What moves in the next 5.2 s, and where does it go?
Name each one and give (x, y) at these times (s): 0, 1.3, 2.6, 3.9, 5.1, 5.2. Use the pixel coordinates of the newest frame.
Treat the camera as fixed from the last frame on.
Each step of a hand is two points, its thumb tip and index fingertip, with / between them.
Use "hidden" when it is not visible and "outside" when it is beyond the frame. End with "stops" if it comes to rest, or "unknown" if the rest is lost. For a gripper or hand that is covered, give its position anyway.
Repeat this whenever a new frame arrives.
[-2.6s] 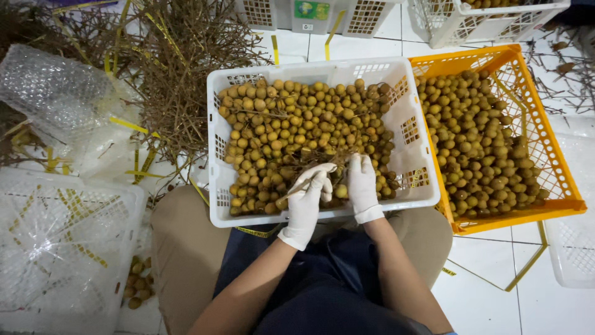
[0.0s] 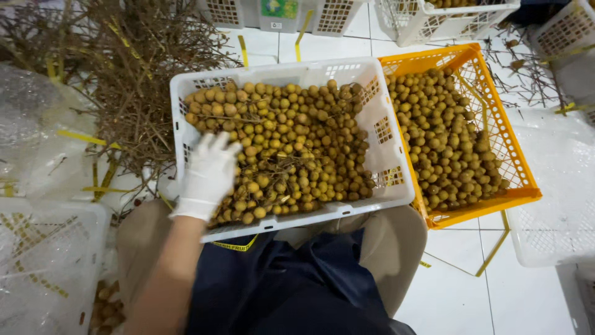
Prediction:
bunch of brown longan twigs: (281, 167) (278, 157) (291, 171) (287, 185) (279, 181) (280, 179)
left hand: (234, 164)/(240, 156) (277, 166)/(266, 140) (282, 179)/(296, 185) (277, 172)/(287, 177) (261, 166)/(279, 160) (263, 169)/(280, 164)

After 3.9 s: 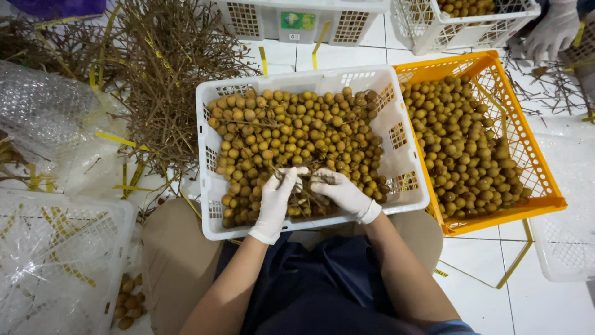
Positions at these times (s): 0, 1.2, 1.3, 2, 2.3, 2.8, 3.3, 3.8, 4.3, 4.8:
longan cluster on stem: hidden hidden hidden (293, 179) (293, 179) (310, 175) (321, 150) (313, 176) (325, 175) (320, 188)
left hand: (294, 171)/(303, 176) (279, 164)/(297, 159) (281, 166)/(297, 163) unknown
right hand: (311, 192)/(310, 189) (301, 202)/(303, 188) (305, 201)/(309, 189) (508, 164)/(534, 143) (398, 168)/(394, 156) (346, 175)/(343, 173) (354, 164)/(343, 157) (314, 200)/(321, 156) (326, 189)/(340, 160) (315, 197)/(324, 187)

